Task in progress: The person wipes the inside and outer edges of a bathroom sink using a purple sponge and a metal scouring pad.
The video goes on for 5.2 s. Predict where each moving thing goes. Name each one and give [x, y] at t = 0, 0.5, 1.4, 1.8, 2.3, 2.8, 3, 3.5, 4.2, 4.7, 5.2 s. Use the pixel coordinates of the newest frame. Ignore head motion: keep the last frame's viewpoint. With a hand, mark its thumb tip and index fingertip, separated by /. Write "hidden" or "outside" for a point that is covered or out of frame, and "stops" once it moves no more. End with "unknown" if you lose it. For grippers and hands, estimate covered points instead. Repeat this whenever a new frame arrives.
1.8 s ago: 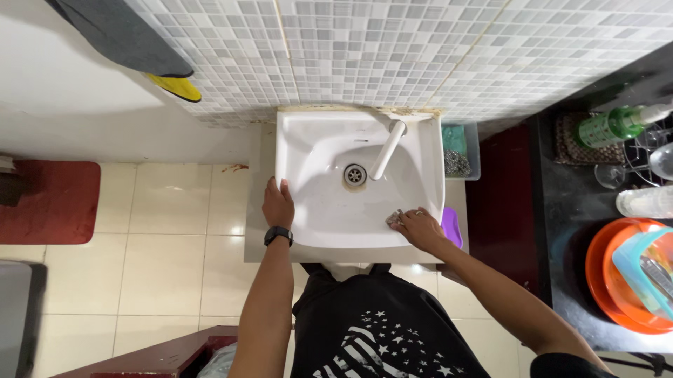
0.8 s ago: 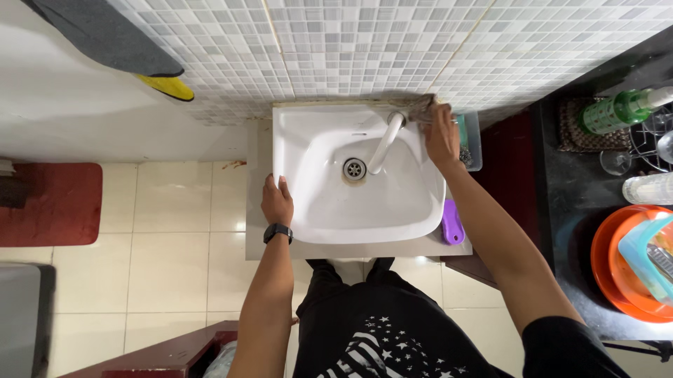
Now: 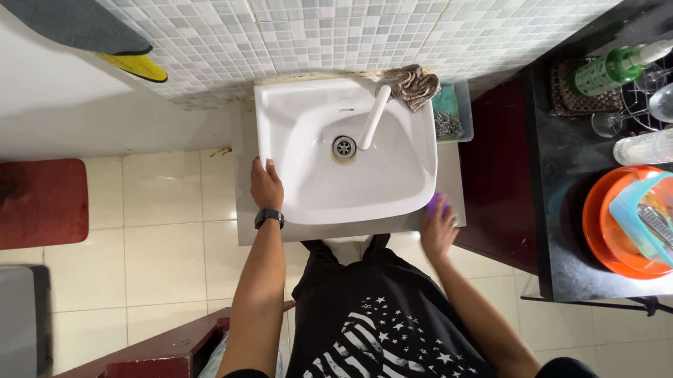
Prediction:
purple scrubbing sponge: [436, 206] [434, 212] [461, 162] [446, 209] [391, 234] [321, 243] [378, 241] [305, 247] [294, 241] [259, 235] [316, 237]
left hand: [270, 160]/[260, 158] [270, 159]/[259, 154] [268, 176]/[257, 173] [269, 178]/[257, 171] [274, 181]/[264, 169] [236, 230]/[235, 221] [232, 239]/[223, 229] [250, 230]/[243, 210] [241, 235]/[232, 211] [243, 231]/[233, 217] [243, 233]/[234, 221]
right hand: [423, 214]/[442, 197] [426, 214]/[443, 194] [454, 174]/[460, 152] [438, 216]/[446, 196] [385, 241]/[395, 221] [327, 250]/[330, 228] [380, 242]/[389, 223] [317, 252]/[313, 230] [312, 248]/[299, 229] [279, 243]/[266, 224] [332, 245]/[321, 227]

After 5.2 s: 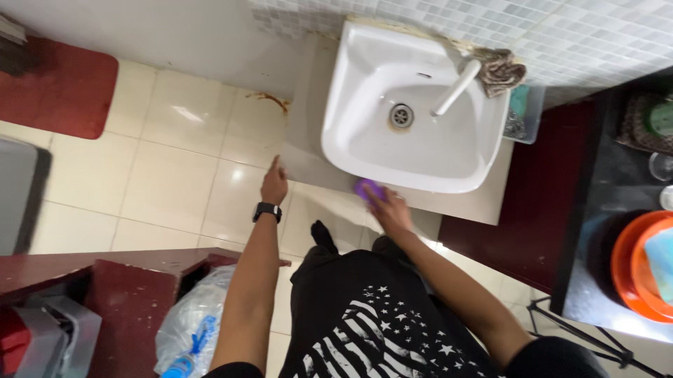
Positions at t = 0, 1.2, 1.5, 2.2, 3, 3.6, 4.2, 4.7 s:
purple scrubbing sponge: [369, 191] [476, 221] [508, 186] [418, 208] [354, 199] [325, 180] [296, 182] [310, 180]
left hand: [283, 171]/[277, 157] [341, 165]/[316, 148] [346, 164]/[321, 145] [325, 165]/[338, 141] [313, 154]/[317, 131] [285, 148]/[285, 135] [294, 152]/[298, 126] [284, 136]/[291, 131]
right hand: [370, 208]/[366, 187] [470, 233]/[474, 213] [497, 198]/[509, 180] [409, 215]/[419, 199] [352, 213]/[356, 191] [319, 196]/[322, 170] [290, 195]/[298, 169] [303, 195]/[314, 174]

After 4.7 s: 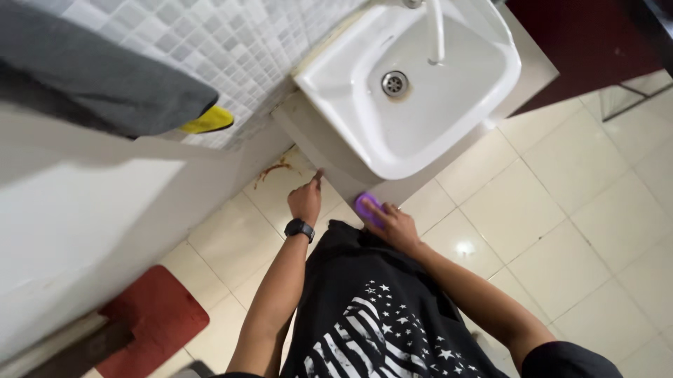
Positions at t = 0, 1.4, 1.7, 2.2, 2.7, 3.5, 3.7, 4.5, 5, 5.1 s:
purple scrubbing sponge: [369, 209] [354, 178] [384, 199] [315, 140] [308, 139] [370, 188] [322, 153] [333, 167] [340, 174] [369, 184]
left hand: [318, 182]/[319, 172] [297, 156]/[297, 142] [291, 155]/[290, 139] [290, 161]/[291, 147] [293, 164]/[290, 147] [292, 157]/[290, 150] [291, 163]/[289, 154] [294, 156]/[296, 145] [307, 158]/[307, 150] [311, 160]/[311, 157]
right hand: [371, 225]/[369, 202] [345, 180]/[364, 170] [370, 203]/[392, 191] [308, 154]/[319, 135] [295, 152]/[310, 133] [356, 189]/[375, 179] [306, 158]/[322, 142] [322, 179]/[337, 158] [328, 184]/[343, 168] [356, 190]/[375, 175]

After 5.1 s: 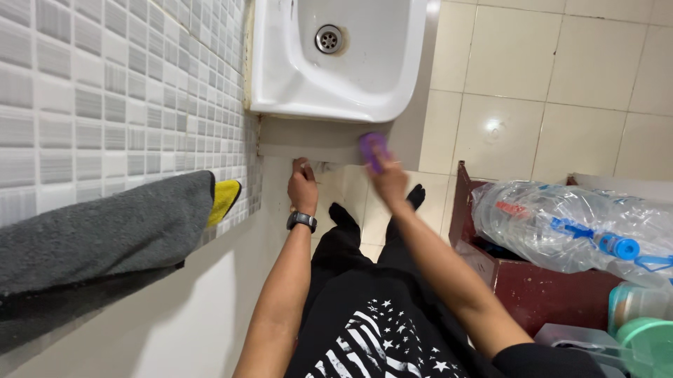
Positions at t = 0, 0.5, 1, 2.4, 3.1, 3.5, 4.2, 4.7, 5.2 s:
purple scrubbing sponge: [374, 151] [377, 153] [370, 149] [279, 152] [295, 152] [407, 123] [397, 166] [434, 140] [492, 69]
left hand: [307, 165]/[304, 160] [302, 166]/[298, 169] [287, 200]/[285, 193] [294, 178]/[278, 158] [290, 180]/[259, 164] [307, 171]/[284, 159] [358, 158]/[330, 140] [358, 169]/[332, 148] [358, 177]/[335, 157]
right hand: [366, 164]/[375, 140] [374, 166]/[374, 141] [364, 163]/[369, 139] [268, 163]/[275, 135] [291, 164]/[291, 146] [396, 134]/[405, 108] [398, 181]/[387, 158] [433, 156]/[425, 140] [488, 89]/[485, 63]

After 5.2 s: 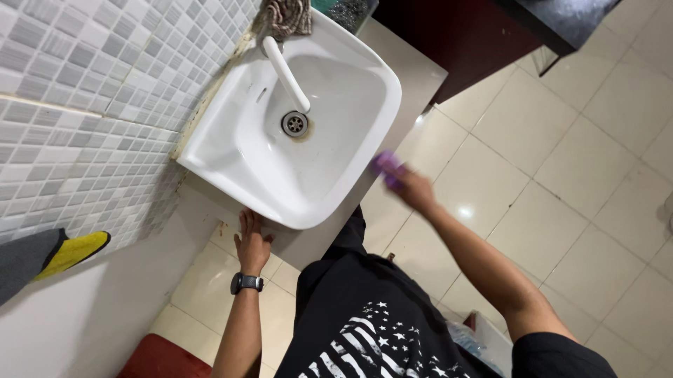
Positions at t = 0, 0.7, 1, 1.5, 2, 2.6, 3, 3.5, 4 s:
purple scrubbing sponge: [388, 169] [454, 109] [399, 165] [337, 197] [338, 165] [307, 158] [316, 128] [318, 126] [320, 117]
left hand: [270, 234]/[254, 210] [266, 193]/[252, 180] [250, 200]/[250, 191] [270, 194]/[248, 194] [269, 196]/[248, 198] [253, 189]/[236, 192] [242, 192]/[229, 195] stops
right hand: [387, 185]/[381, 162] [443, 121]/[452, 93] [398, 180]/[392, 155] [344, 210]/[326, 193] [338, 181]/[326, 154] [307, 164]/[306, 150] [312, 137]/[305, 135] [321, 123]/[306, 129] [332, 116]/[310, 122]

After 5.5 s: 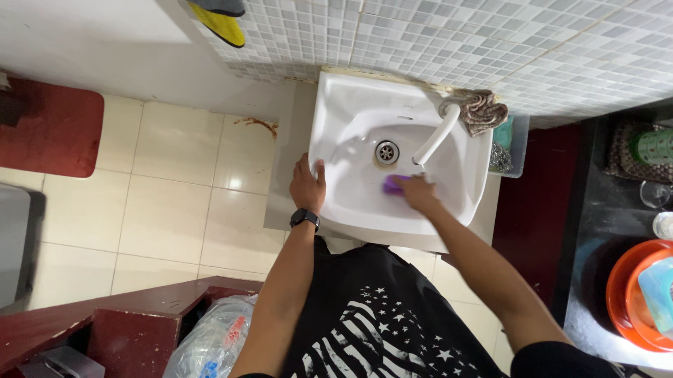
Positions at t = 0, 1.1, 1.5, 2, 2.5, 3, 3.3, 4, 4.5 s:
purple scrubbing sponge: [396, 185] [368, 158] [360, 162] [363, 154] [367, 149] [369, 149] [354, 193] [358, 165] [359, 166]
right hand: [398, 187]/[392, 177] [359, 170]/[372, 146] [353, 161]/[372, 147] [352, 154]/[379, 141] [355, 148]/[377, 140] [358, 150]/[382, 139] [352, 187]/[361, 174] [349, 165]/[370, 148] [348, 166]/[367, 146]

